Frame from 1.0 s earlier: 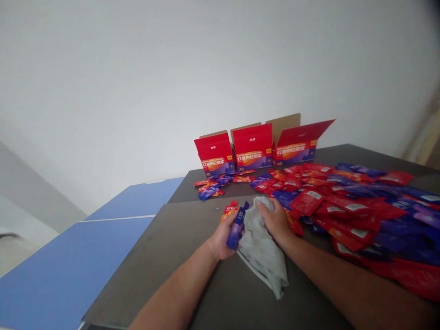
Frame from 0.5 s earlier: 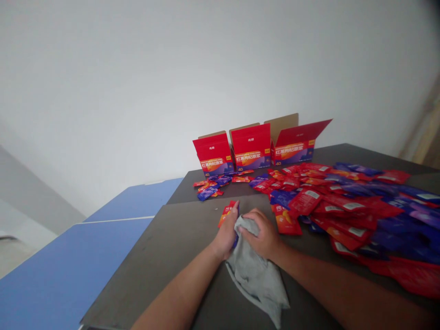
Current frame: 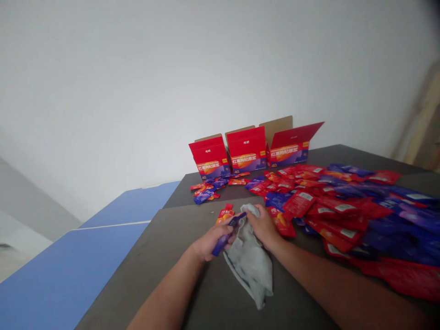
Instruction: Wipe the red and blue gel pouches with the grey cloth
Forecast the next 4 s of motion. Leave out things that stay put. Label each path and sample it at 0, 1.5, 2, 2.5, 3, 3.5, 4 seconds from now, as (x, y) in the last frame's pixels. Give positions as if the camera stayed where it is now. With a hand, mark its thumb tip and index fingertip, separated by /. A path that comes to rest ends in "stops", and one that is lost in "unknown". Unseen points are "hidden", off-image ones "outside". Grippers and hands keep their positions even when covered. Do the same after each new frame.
grey cloth: (250, 258) (247, 261) (242, 252) (242, 255) (247, 264) (252, 268) (256, 255)
red gel pouch: (237, 182) (237, 182) (240, 181) (234, 192) (220, 216) (233, 231) (228, 223)
left hand: (232, 227)/(240, 221) (265, 182)/(265, 182) (241, 189)/(240, 182) unknown
right hand: (245, 210)/(248, 209) (237, 224)/(236, 217) (237, 225)/(236, 220) (238, 225)/(237, 219) (237, 226)/(236, 219) (239, 225)/(238, 218) (246, 213)/(249, 208)

